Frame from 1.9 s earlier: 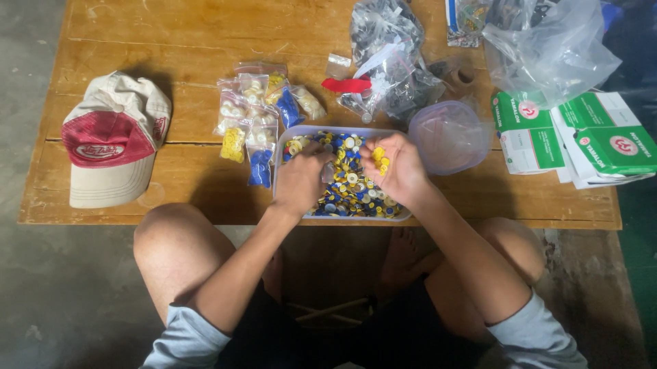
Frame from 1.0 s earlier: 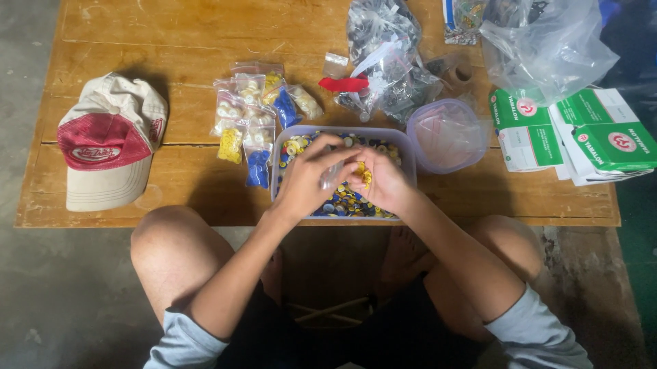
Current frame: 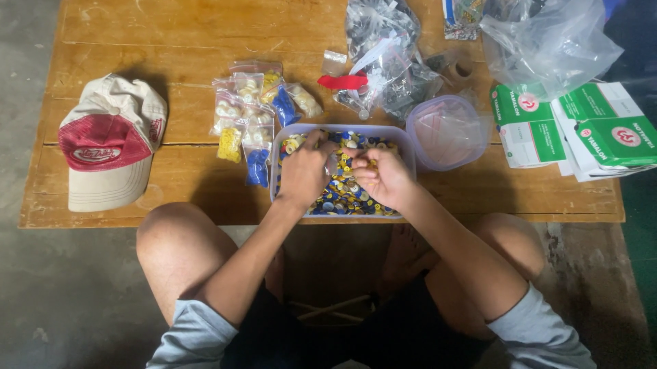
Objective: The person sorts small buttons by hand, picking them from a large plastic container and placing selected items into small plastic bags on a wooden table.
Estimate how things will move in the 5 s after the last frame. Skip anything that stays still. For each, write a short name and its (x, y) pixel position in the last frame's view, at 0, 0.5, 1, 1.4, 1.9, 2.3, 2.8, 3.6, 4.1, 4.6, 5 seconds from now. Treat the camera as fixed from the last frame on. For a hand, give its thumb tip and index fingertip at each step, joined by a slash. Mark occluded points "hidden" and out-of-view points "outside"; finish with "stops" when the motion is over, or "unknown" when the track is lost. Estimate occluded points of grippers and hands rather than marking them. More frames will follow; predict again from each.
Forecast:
small clear zip bag: (331, 164) (333, 164) (332, 163) (332, 163) (314, 150) (335, 177) (311, 153) (355, 204) (342, 181) (326, 163) (327, 163)
handful of yellow buttons: (372, 163) (371, 164) (372, 163) (378, 163) (376, 163) (370, 167) (380, 164) (366, 161) (362, 179) (364, 169) (365, 161)
left hand: (323, 166)/(335, 153) (326, 161)/(340, 156) (323, 163)/(338, 152) (326, 160)/(340, 151) (331, 146)/(341, 135) (346, 160)/(364, 154) (325, 142)/(331, 139) (380, 189)/(384, 180) (366, 165)/(367, 157) (355, 172)/(332, 149) (348, 170)/(337, 157)
right hand: (362, 156)/(346, 152) (365, 146)/(349, 132) (368, 138)/(346, 129) (372, 149)/(353, 118) (366, 143)/(349, 118) (360, 147)/(346, 129) (379, 122)/(361, 126) (357, 148)/(343, 124) (357, 140)/(360, 159) (355, 158)/(357, 175) (365, 154)/(347, 149)

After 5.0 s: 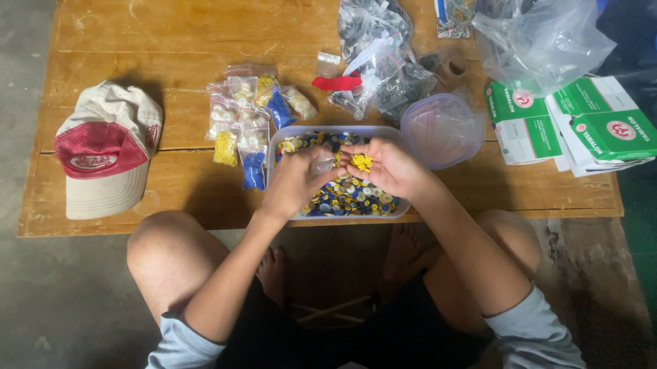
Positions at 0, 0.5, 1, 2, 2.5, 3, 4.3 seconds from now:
small clear zip bag: (322, 165) (328, 163) (335, 174) (331, 173) (328, 170) (315, 154) (322, 166)
handful of yellow buttons: (361, 162) (358, 162) (353, 160) (347, 160) stops
left hand: (343, 171)/(333, 159) (343, 184)/(327, 151) (347, 180)/(353, 163) (347, 168)/(361, 161) (336, 174)/(346, 154) (339, 159)/(333, 136) (337, 184)/(329, 160)
right hand: (361, 155)/(343, 150) (361, 164)/(342, 152) (355, 153)/(346, 154) (355, 142)/(338, 146) (354, 137)/(327, 148) (348, 148)/(333, 152) (353, 156)/(344, 140)

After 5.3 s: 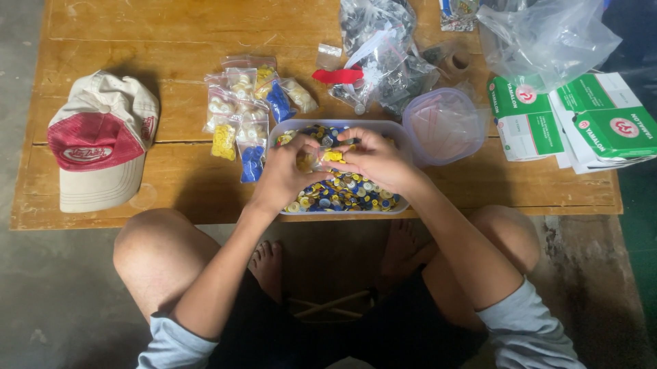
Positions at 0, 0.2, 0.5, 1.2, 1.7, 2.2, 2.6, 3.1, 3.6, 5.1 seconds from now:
small clear zip bag: (309, 160) (312, 161) (319, 162) (325, 158) (329, 158) (327, 154) (329, 149) (325, 148) (334, 152) (311, 148)
left hand: (331, 180)/(319, 151) (334, 176)/(326, 148) (336, 177)/(328, 148) (344, 169)/(331, 144) (340, 171)/(331, 148) (339, 165)/(330, 142) (338, 158)/(336, 141) (345, 157)/(332, 131) (355, 166)/(335, 135) (324, 163)/(307, 142)
right hand: (346, 161)/(335, 143) (346, 160)/(335, 141) (341, 160)/(339, 140) (351, 152)/(341, 132) (355, 153)/(344, 130) (354, 143)/(340, 130) (350, 147)/(339, 132) (340, 141)/(346, 123) (376, 107)/(372, 115) (336, 160)/(330, 160)

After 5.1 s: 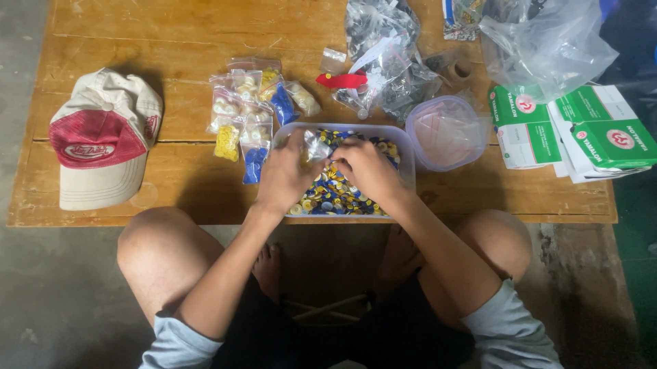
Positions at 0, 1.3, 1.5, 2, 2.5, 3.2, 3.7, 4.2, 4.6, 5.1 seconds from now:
small clear zip bag: (315, 150) (312, 151) (310, 150) (314, 152) (315, 153) (300, 141) (304, 142) (309, 146) (325, 157) (308, 144)
few yellow buttons: hidden hidden hidden hidden hidden hidden (337, 156) (341, 153) (353, 167) (370, 158)
left hand: (328, 165)/(311, 143) (331, 150)/(326, 139) (329, 151)/(325, 138) (330, 155)/(327, 138) (332, 153)/(336, 140) (317, 140)/(321, 137) (320, 142)/(324, 136) (325, 151)/(325, 140) (336, 156)/(346, 138) (322, 150)/(325, 134)
right hand: (339, 162)/(333, 161) (332, 158)/(333, 148) (333, 155)/(332, 143) (335, 151)/(334, 144) (335, 150)/(332, 142) (342, 167)/(339, 166) (339, 154)/(334, 150) (346, 146)/(336, 144) (357, 135)/(332, 146) (364, 137)/(361, 137)

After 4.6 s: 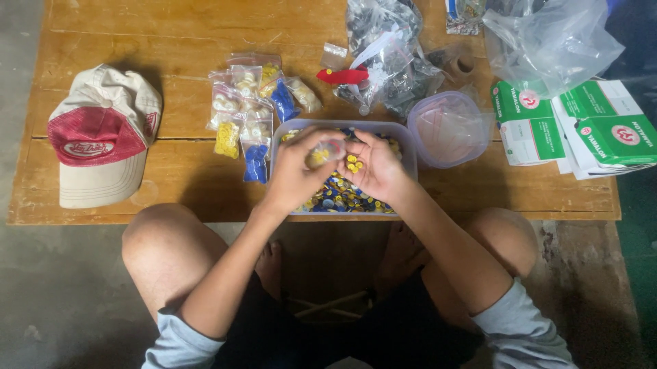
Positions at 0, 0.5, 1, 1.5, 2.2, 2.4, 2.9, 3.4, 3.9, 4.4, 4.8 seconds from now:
small clear zip bag: (324, 154) (307, 140) (336, 161) (338, 165) (335, 158) (340, 160) (348, 168) (354, 177) (313, 147) (320, 151) (312, 142)
few yellow buttons: (353, 164) (370, 154) (362, 155) (361, 157) (356, 162) (358, 164) (360, 161) hidden hidden hidden (336, 141)
left hand: (335, 153)/(346, 135) (321, 147)/(324, 131) (346, 166)/(351, 155) (347, 165)/(356, 155) (345, 161)/(350, 148) (351, 165)/(356, 152) (358, 171)/(367, 155) (352, 170)/(365, 169) (329, 140)/(336, 131) (329, 149)/(342, 138) (340, 151)/(326, 130)
right hand: (356, 131)/(331, 142) (364, 133)/(360, 133) (362, 126)/(332, 123) (358, 125)/(327, 122) (356, 126)/(326, 131) (355, 122)/(322, 127) (363, 123)/(323, 126) (367, 125)/(328, 127) (344, 137)/(327, 142) (346, 144)/(334, 134) (348, 143)/(335, 133)

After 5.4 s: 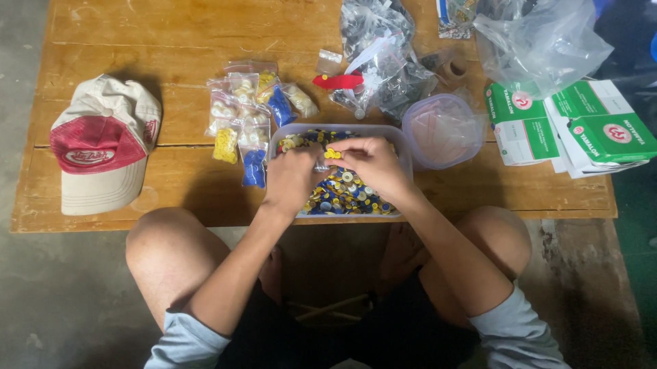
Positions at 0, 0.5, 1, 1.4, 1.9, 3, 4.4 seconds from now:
small clear zip bag: (319, 164) (320, 163) (313, 150) (291, 152) (297, 161) (309, 154) (320, 165)
left hand: (329, 170)/(320, 168) (327, 166)/(318, 160) (343, 142)/(330, 138) (264, 112)/(295, 119) (308, 130)/(317, 141) (311, 148)/(310, 162) (329, 173)/(329, 168)
right hand: (340, 157)/(327, 146) (343, 157)/(329, 149) (349, 132)/(344, 122) (363, 167)/(365, 140) (353, 146)/(336, 139) (361, 168)/(361, 147) (344, 175)/(337, 172)

